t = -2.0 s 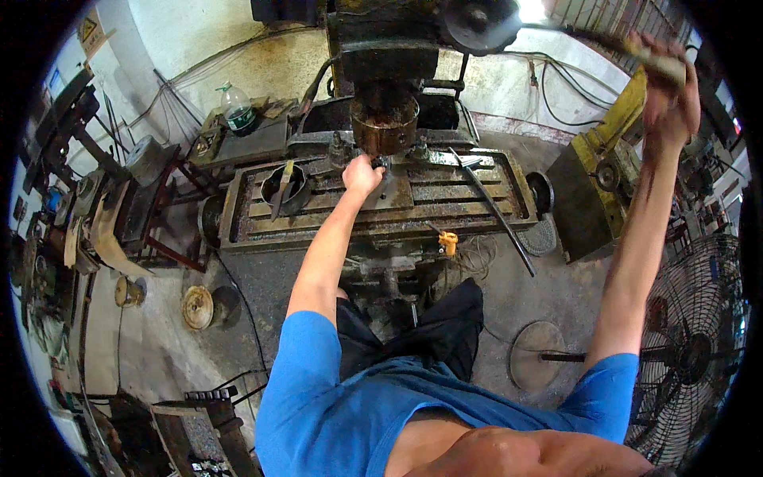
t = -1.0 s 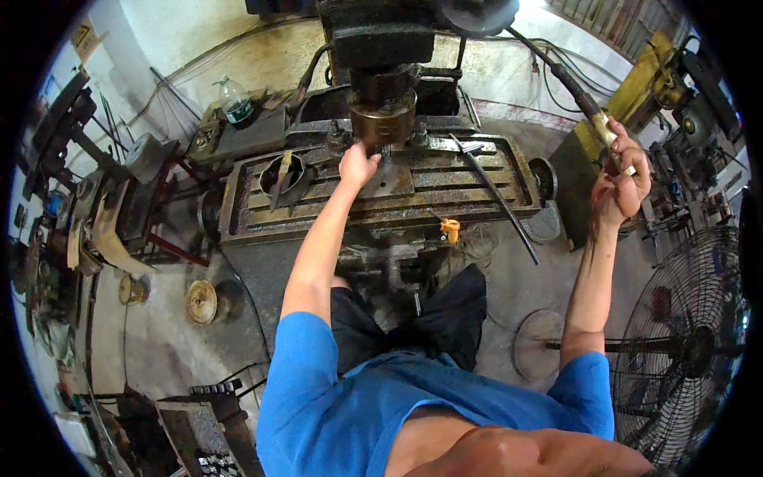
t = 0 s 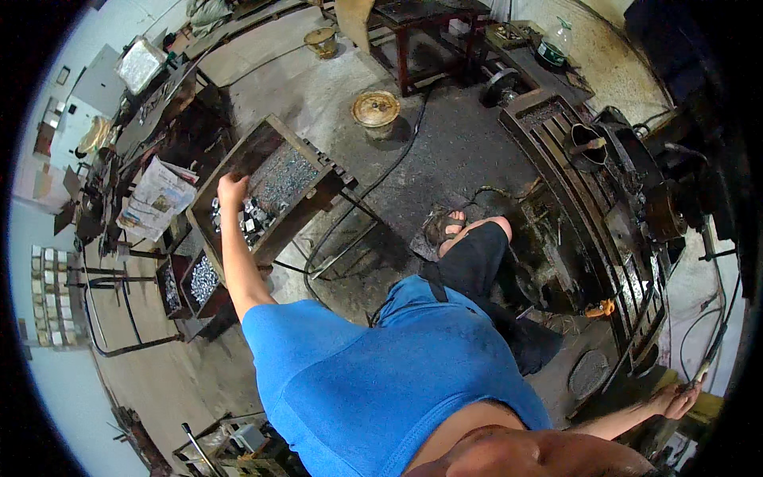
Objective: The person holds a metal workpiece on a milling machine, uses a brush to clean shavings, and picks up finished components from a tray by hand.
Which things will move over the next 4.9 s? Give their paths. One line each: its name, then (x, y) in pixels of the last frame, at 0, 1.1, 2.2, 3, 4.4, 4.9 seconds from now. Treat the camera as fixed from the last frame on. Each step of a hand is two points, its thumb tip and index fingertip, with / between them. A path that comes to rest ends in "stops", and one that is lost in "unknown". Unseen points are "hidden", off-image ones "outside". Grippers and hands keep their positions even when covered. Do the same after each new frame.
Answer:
orange air blow gun: (602, 309) (602, 309) (602, 309) (627, 260) (544, 258) (625, 265)
small square metal workpiece: hidden (273, 114) (446, 121) (434, 129) (499, 185) (611, 215)
left hand: (249, 177)/(242, 174) (282, 124)/(277, 116) (441, 110)/(445, 114) (424, 119)/(429, 123) (501, 175)/(498, 176) (610, 222)/(608, 209)

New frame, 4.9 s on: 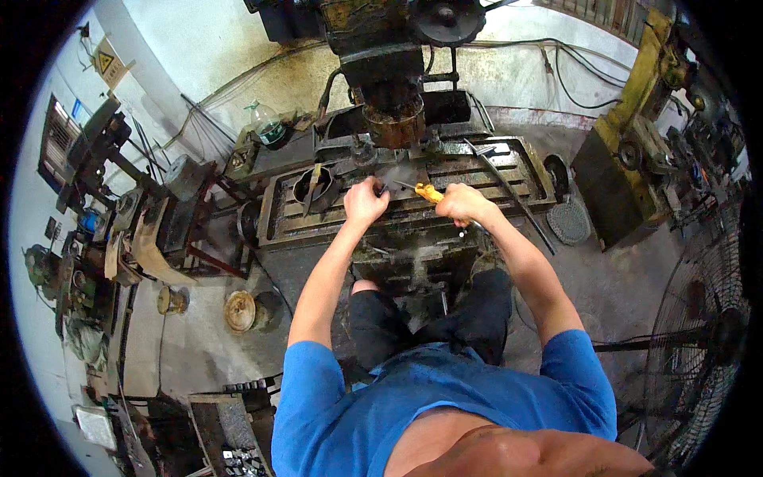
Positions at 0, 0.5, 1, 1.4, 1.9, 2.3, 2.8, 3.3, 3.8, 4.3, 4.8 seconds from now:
long machine feed lever with pale grip: outside outside outside outside (521, 49) (523, 66) (531, 62) (536, 68) (537, 81) (535, 88) (538, 90)
orange air blow gun: (429, 193) (468, 222) stops
small wooden-handled brush: (311, 188) (311, 188) (311, 188) (311, 188) (311, 188) (311, 188) (312, 184) (373, 163) (385, 165) (396, 181) (395, 181)
small square metal workpiece: (380, 188) (386, 180) (404, 164) (399, 161) (397, 162) (393, 162) hidden hidden hidden hidden hidden
left hand: (386, 193)/(375, 189) (388, 187)/(386, 179) (405, 171)/(398, 164) (403, 167)/(393, 164) (403, 166)/(390, 168) (398, 170)/(386, 168) (313, 205)/(304, 191) (371, 168)/(373, 165) (378, 170)/(380, 168) (382, 188)/(387, 184) (383, 189)/(385, 185)
right hand: (444, 206)/(452, 208) (473, 233)/(473, 227) (501, 237)/(496, 221) outside (623, 111)/(623, 112) (606, 141)/(610, 135) (611, 132)/(614, 123) (609, 134)/(612, 132) (600, 152)/(602, 151) (590, 163)/(591, 163) (590, 162)/(589, 163)

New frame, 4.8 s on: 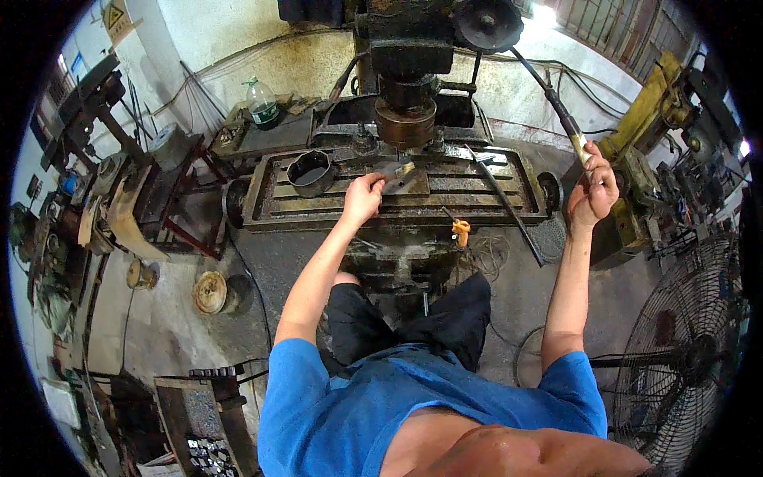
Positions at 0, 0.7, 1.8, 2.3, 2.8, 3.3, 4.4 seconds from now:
long machine feed lever with pale grip: (559, 110) (573, 99) (599, 29) stops
orange air blow gun: (460, 230) (460, 230) (460, 230) (462, 230) (438, 198) (438, 192) (401, 228)
small wooden-handled brush: (395, 175) (401, 164) (340, 165) (309, 162) stops
left hand: (382, 182)/(384, 178) (387, 180)/(386, 171) (330, 180)/(330, 169) (303, 183)/(293, 172) (210, 252)/(207, 250) (176, 413)/(167, 409) (194, 435)/(187, 438)
right hand: (593, 184)/(592, 185) (614, 158)/(614, 159) (605, 149)/(614, 131) (453, 249)/(454, 244) (453, 221)/(460, 214) (451, 204)/(457, 197) (426, 246)/(428, 239)

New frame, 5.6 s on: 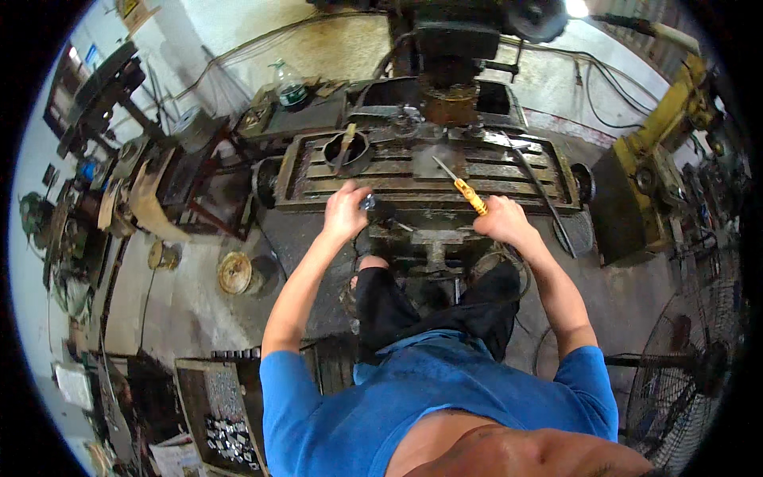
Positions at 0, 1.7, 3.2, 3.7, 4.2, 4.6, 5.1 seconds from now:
long machine feed lever with pale grip: (641, 25) (637, 27) (604, 103) (598, 106) (622, 96) (635, 73) (658, 79)
orange air blow gun: (469, 194) (497, 218) stops
small square metal workpiece: (367, 203) (431, 139) hidden hidden hidden hidden hidden
left hand: (362, 204)/(370, 190) (436, 146)/(427, 134) (301, 229)/(298, 219) (211, 283)/(210, 280) (200, 398)/(198, 399) (226, 422)/(222, 425) (222, 414)/(217, 415)

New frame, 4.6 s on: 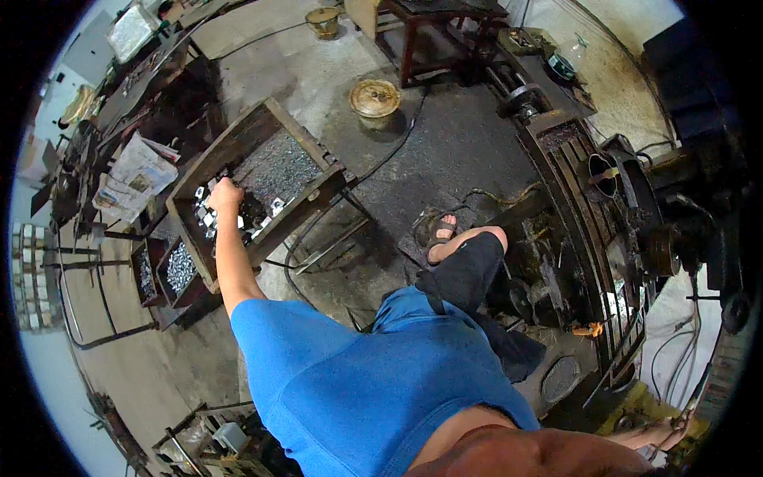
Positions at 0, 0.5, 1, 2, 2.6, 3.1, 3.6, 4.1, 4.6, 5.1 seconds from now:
long machine feed lever with pale grip: (706, 382) (705, 404) hidden hidden hidden hidden hidden hidden hidden hidden
orange air blow gun: (589, 330) (589, 330) (589, 330) (554, 298) (504, 253) (623, 297) (613, 323) (605, 327) (596, 329) (596, 329)
small square metal workpiece: hidden hidden (262, 137) (460, 152) (455, 169) (471, 166) (587, 232) (619, 251) (627, 247) (624, 241)
left hand: (236, 190)/(229, 187) (240, 178)/(234, 174) (265, 129)/(261, 132) (452, 145)/(453, 146) (448, 167)/(445, 168) (480, 178)/(472, 173) (586, 240)/(586, 230) (614, 253)/(618, 249) (620, 252)/(623, 245) (621, 247)/(620, 235)

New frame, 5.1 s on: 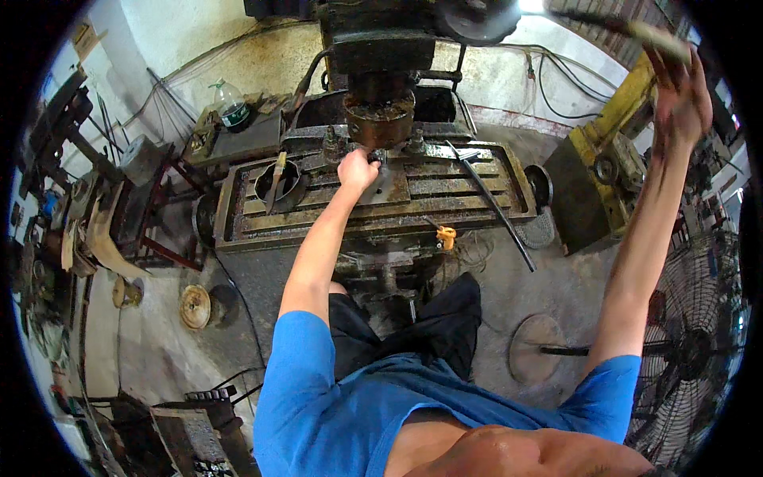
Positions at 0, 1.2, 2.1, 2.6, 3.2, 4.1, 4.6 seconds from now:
long machine feed lever with pale grip: (608, 23) (583, 94) (576, 93) (576, 95) (568, 102) (555, 108) (567, 100)
small wooden-handled brush: (277, 180) (277, 180) (288, 173) (359, 158) (368, 168) (378, 177) (376, 170)
left hand: (379, 164)/(368, 159) (379, 164)/(364, 166) (283, 190)/(283, 183) (355, 165)/(355, 159) (356, 177)/(356, 172) (360, 184)/(365, 183) (358, 182)/(362, 179)
right hand: (693, 73)/(682, 45) (628, 176)/(634, 167) (618, 179)/(626, 167) (618, 178)/(624, 171) (607, 187)/(611, 184) (590, 197)/(591, 195) (608, 179)/(607, 182)

